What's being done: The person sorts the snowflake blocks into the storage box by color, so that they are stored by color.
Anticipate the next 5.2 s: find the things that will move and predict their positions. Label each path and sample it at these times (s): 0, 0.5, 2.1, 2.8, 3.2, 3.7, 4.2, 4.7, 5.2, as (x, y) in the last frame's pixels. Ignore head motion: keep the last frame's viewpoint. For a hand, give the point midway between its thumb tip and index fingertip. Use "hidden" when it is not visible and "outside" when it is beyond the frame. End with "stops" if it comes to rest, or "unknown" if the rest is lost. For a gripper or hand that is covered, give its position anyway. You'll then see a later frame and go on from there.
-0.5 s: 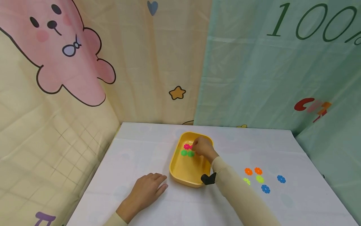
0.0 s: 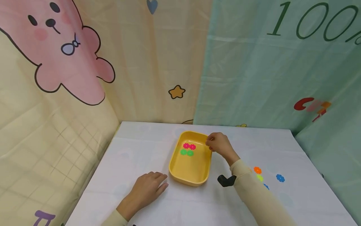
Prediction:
blue snowflake block: (280, 178) (280, 178) (280, 178) (280, 178) (277, 176) (272, 172) (258, 159) (242, 152) (228, 147)
right hand: (205, 143) (237, 149) (282, 181) (283, 182) unknown

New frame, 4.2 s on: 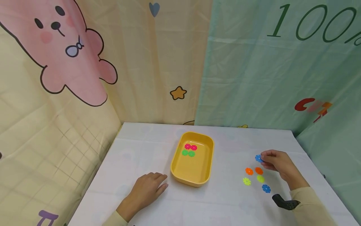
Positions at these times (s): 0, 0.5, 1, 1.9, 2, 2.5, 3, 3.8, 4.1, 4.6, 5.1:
blue snowflake block: (259, 159) (244, 151) (230, 147) (202, 142) (200, 142) (191, 146) (184, 154) (182, 159) stops
right hand: (262, 157) (245, 150) (230, 144) (202, 139) (200, 140) (191, 145) (184, 154) (183, 159) stops

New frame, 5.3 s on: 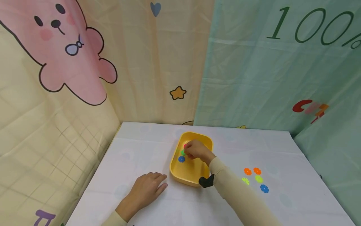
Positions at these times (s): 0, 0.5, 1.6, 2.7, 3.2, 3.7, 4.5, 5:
blue snowflake block: (265, 188) (265, 188) (265, 188) (265, 188) (264, 187) (262, 190) (251, 179) (244, 163)
right hand: (183, 153) (206, 145) (269, 175) (265, 188) (264, 189) (263, 190) (252, 175) (246, 161)

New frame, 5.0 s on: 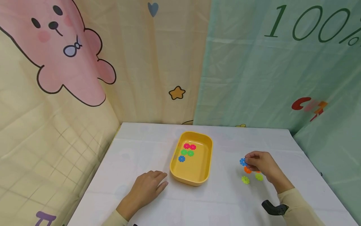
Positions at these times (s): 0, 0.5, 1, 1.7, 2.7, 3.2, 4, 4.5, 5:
blue snowflake block: (244, 162) (235, 150) (221, 143) (208, 141) (189, 150) (188, 156) (188, 160) stops
right hand: (245, 160) (236, 148) (223, 141) (208, 139) (188, 148) (187, 155) (187, 159) (189, 154) (196, 148)

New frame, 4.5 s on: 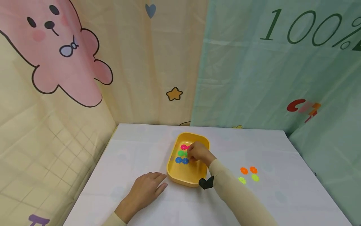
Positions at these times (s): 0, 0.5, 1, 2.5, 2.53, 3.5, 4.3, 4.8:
left hand: (165, 182) (165, 182) (165, 181) (170, 172) stops
right hand: (186, 155) (193, 149) (210, 150) (258, 165) (258, 166) (253, 171) (253, 172) (251, 170)

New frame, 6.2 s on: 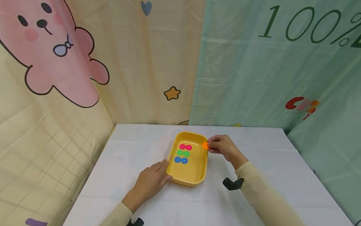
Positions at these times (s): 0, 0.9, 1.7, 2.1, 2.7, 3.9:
orange snowflake block: (206, 146) (182, 157) (177, 164) stops
right hand: (206, 144) (181, 155) (177, 163) (177, 163) (177, 161) (217, 151)

